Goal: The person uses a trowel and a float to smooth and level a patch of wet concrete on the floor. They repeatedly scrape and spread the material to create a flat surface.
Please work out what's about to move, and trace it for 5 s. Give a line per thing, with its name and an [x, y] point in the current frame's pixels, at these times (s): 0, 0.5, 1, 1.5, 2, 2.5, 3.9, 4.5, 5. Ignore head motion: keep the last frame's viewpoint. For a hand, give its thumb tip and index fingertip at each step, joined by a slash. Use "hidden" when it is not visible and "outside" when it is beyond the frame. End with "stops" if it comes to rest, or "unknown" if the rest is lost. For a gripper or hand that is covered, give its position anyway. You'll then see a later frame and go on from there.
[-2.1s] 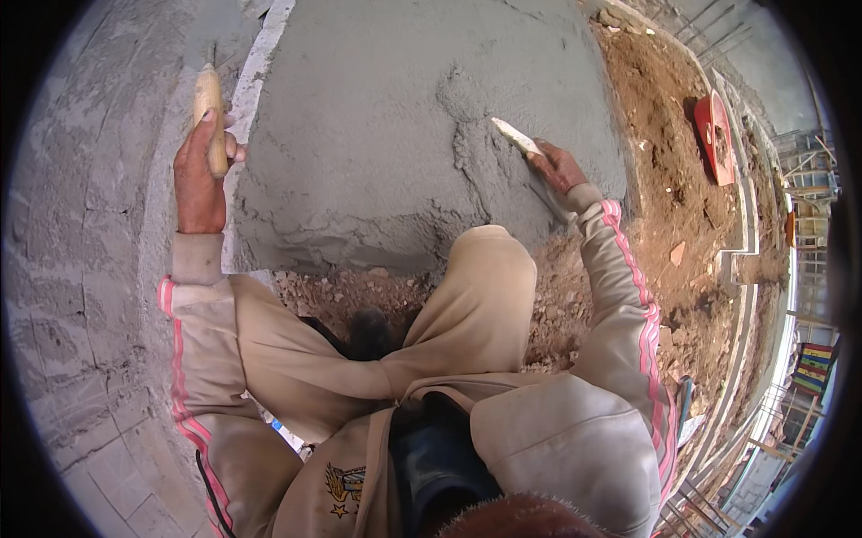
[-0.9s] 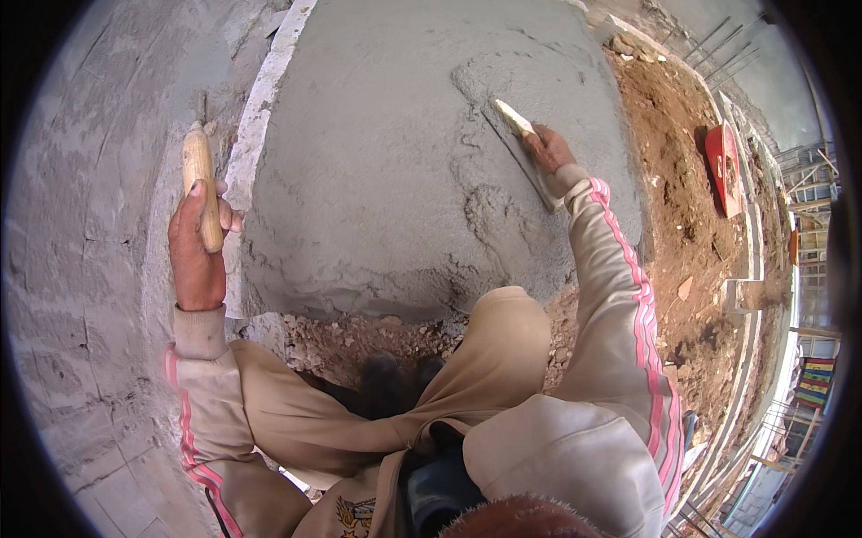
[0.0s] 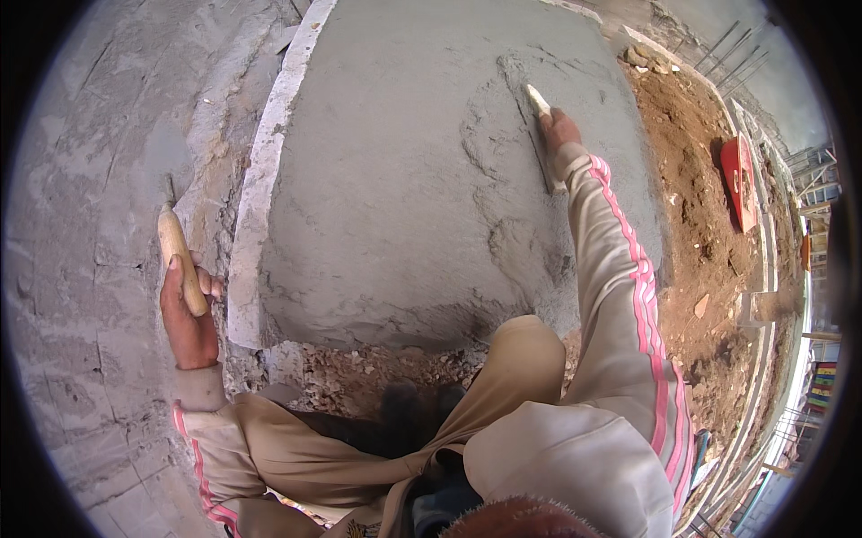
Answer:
pointed trowel with wooden handle: [168, 213] [171, 216] [173, 200] [173, 210] [170, 205] [178, 203] [180, 205] [210, 186] [186, 208]
rectangular float with pale handle: [544, 124] [576, 123] [523, 111] [550, 105] [504, 102] [531, 178] [535, 216] [593, 226] [605, 258]
left hand: [172, 260]/[198, 259] [172, 266]/[199, 263] [173, 252]/[199, 250] [172, 259]/[198, 258] [170, 258]/[197, 254] [178, 255]/[205, 253] [183, 251]/[210, 253] [221, 232]/[244, 236] [214, 257]/[230, 250]
right hand: [543, 113]/[551, 112] [579, 111]/[587, 115] [523, 99]/[531, 99] [554, 94]/[562, 97] [501, 92]/[507, 86] [537, 176]/[535, 159] [544, 236]/[546, 208] [597, 255]/[613, 230] [597, 285]/[619, 267]

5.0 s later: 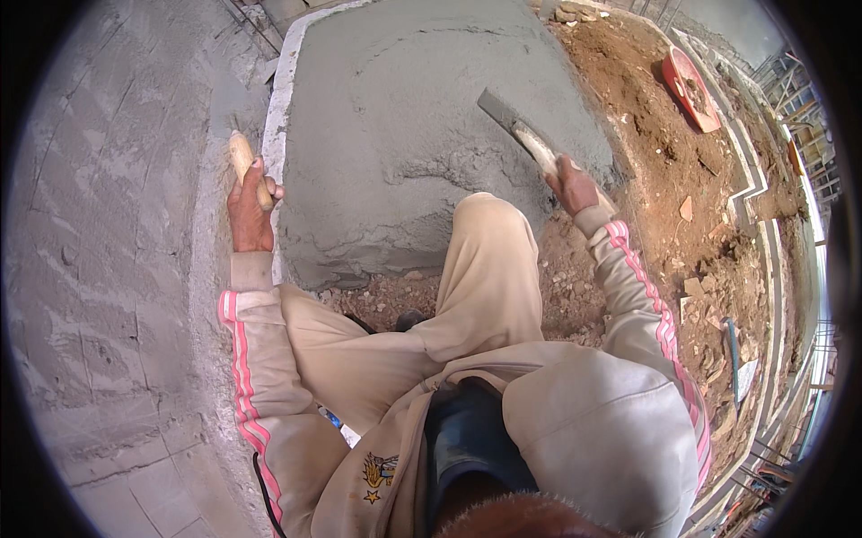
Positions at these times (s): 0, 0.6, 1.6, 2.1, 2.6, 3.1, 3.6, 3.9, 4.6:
pointed trowel with wooden handle: [238, 137] [308, 82] [347, 85] [562, 178] [498, 198] [506, 193] [611, 269] [585, 219] [532, 252]
rectangular float with pale handle: [543, 152] [370, 93] [352, 154] [283, 148] [261, 180] [266, 176] [268, 192] [267, 187] [257, 201]
left hand: [255, 163]/[263, 166] [335, 108]/[339, 106] [363, 145]/[348, 128] [277, 149]/[264, 131] [255, 173]/[244, 158] [256, 173]/[245, 159] [257, 186]/[249, 172] [257, 180]/[249, 166] [242, 198]/[232, 184]
right hand: [544, 174]/[559, 157] [364, 106]/[378, 93] [345, 126]/[363, 118] [547, 179]/[550, 180] [490, 203]/[495, 205] [508, 198]/[503, 203] [607, 274]/[601, 269] [571, 215]/[584, 218] [527, 251]/[523, 256]

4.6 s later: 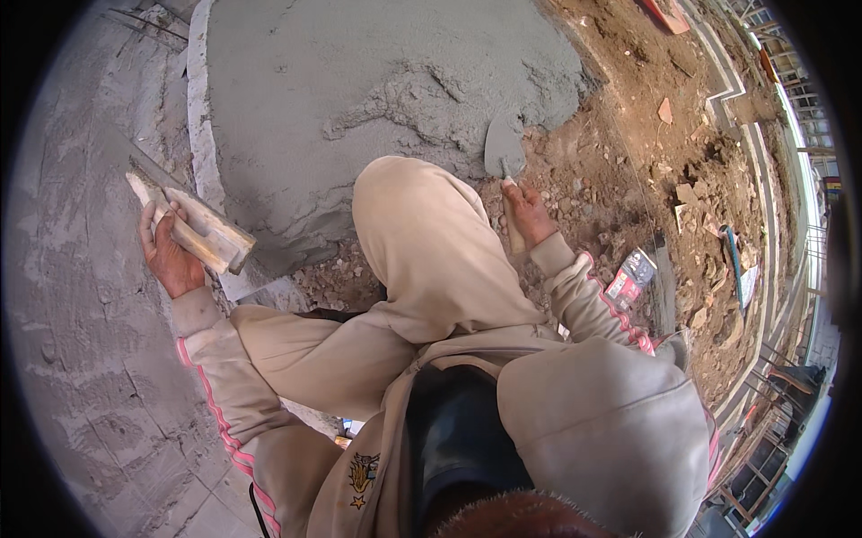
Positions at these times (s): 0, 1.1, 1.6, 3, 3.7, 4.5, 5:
pointed trowel with wooden handle: [508, 180] [527, 180] [604, 183] [424, 120] [655, 164] [500, 105] [443, 91]
right hand: [502, 181]/[499, 186] [536, 191]/[525, 189] [581, 177]/[596, 178] [426, 117]/[424, 128] [635, 154]/[642, 161] [502, 105]/[500, 115] [442, 87]/[445, 96]

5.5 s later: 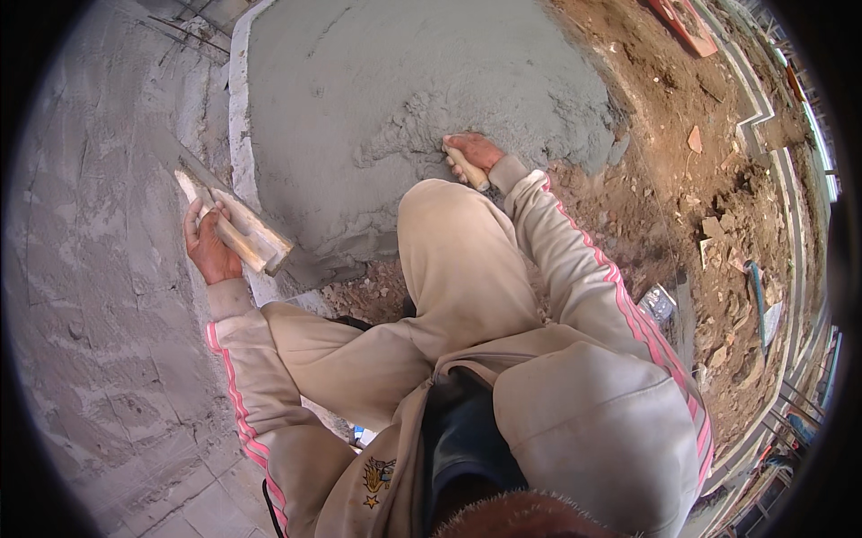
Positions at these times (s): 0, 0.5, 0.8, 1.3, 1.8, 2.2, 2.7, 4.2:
pointed trowel with wooden handle: [444, 141] [594, 169] [684, 194] [598, 78] [521, 175] [434, 175] [514, 161] [612, 217]
rectangular float with pale handle: [230, 215] [231, 226] [223, 229] [225, 222] [224, 225] [219, 235] [223, 220] [230, 221]
right hand: [446, 140]/[447, 150] [602, 176]/[592, 177] [666, 187]/[669, 189] [577, 112]/[588, 96] [517, 178]/[516, 181] [437, 180]/[441, 181] [521, 171]/[513, 175] [598, 211]/[606, 211]

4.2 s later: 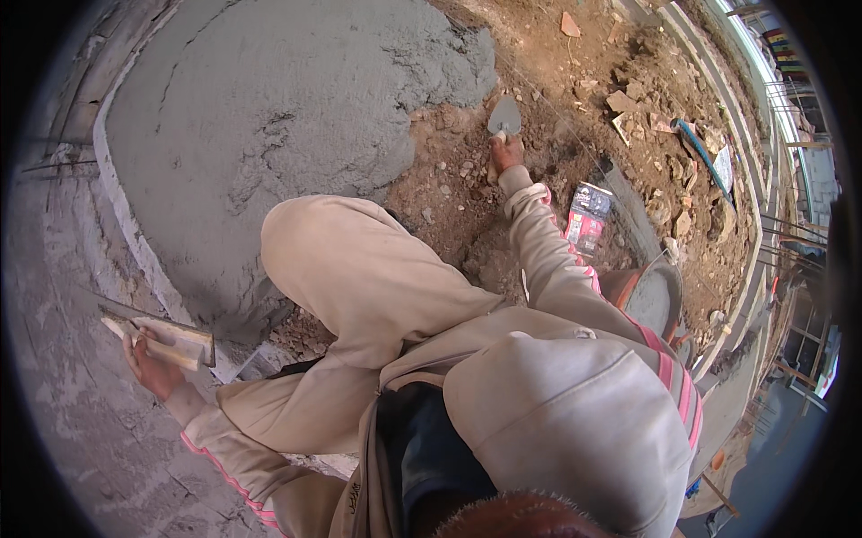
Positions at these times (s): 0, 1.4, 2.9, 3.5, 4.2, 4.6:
pointed trowel with wooden handle: [501, 136] [501, 174] [259, 193] [414, 145] [336, 52] [402, 111]
right hand: [484, 137]/[493, 133] [488, 190]/[501, 184] [257, 195]/[271, 197] [423, 155]/[417, 157] [311, 95]/[326, 73] [402, 126]/[402, 118]

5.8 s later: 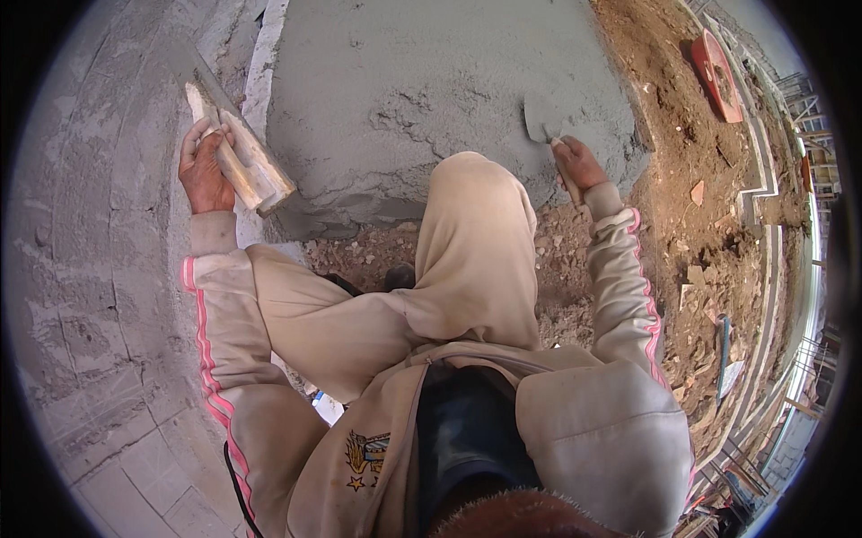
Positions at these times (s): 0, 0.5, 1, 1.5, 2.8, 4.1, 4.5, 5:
pointed trowel with wooden handle: [555, 141] [457, 109] [402, 131] [546, 162] [637, 189] [631, 256] [604, 217] [612, 217]
rectangular float with pale handle: [234, 137] [241, 138] [245, 135] [242, 142] [236, 150] [224, 154] stops
right hand: [554, 141]/[554, 149] [457, 105]/[460, 112] [401, 132]/[405, 138] [552, 171]/[543, 175] [637, 185]/[630, 187] [627, 248]/[624, 248] [596, 217]/[601, 217] [620, 217]/[611, 218]

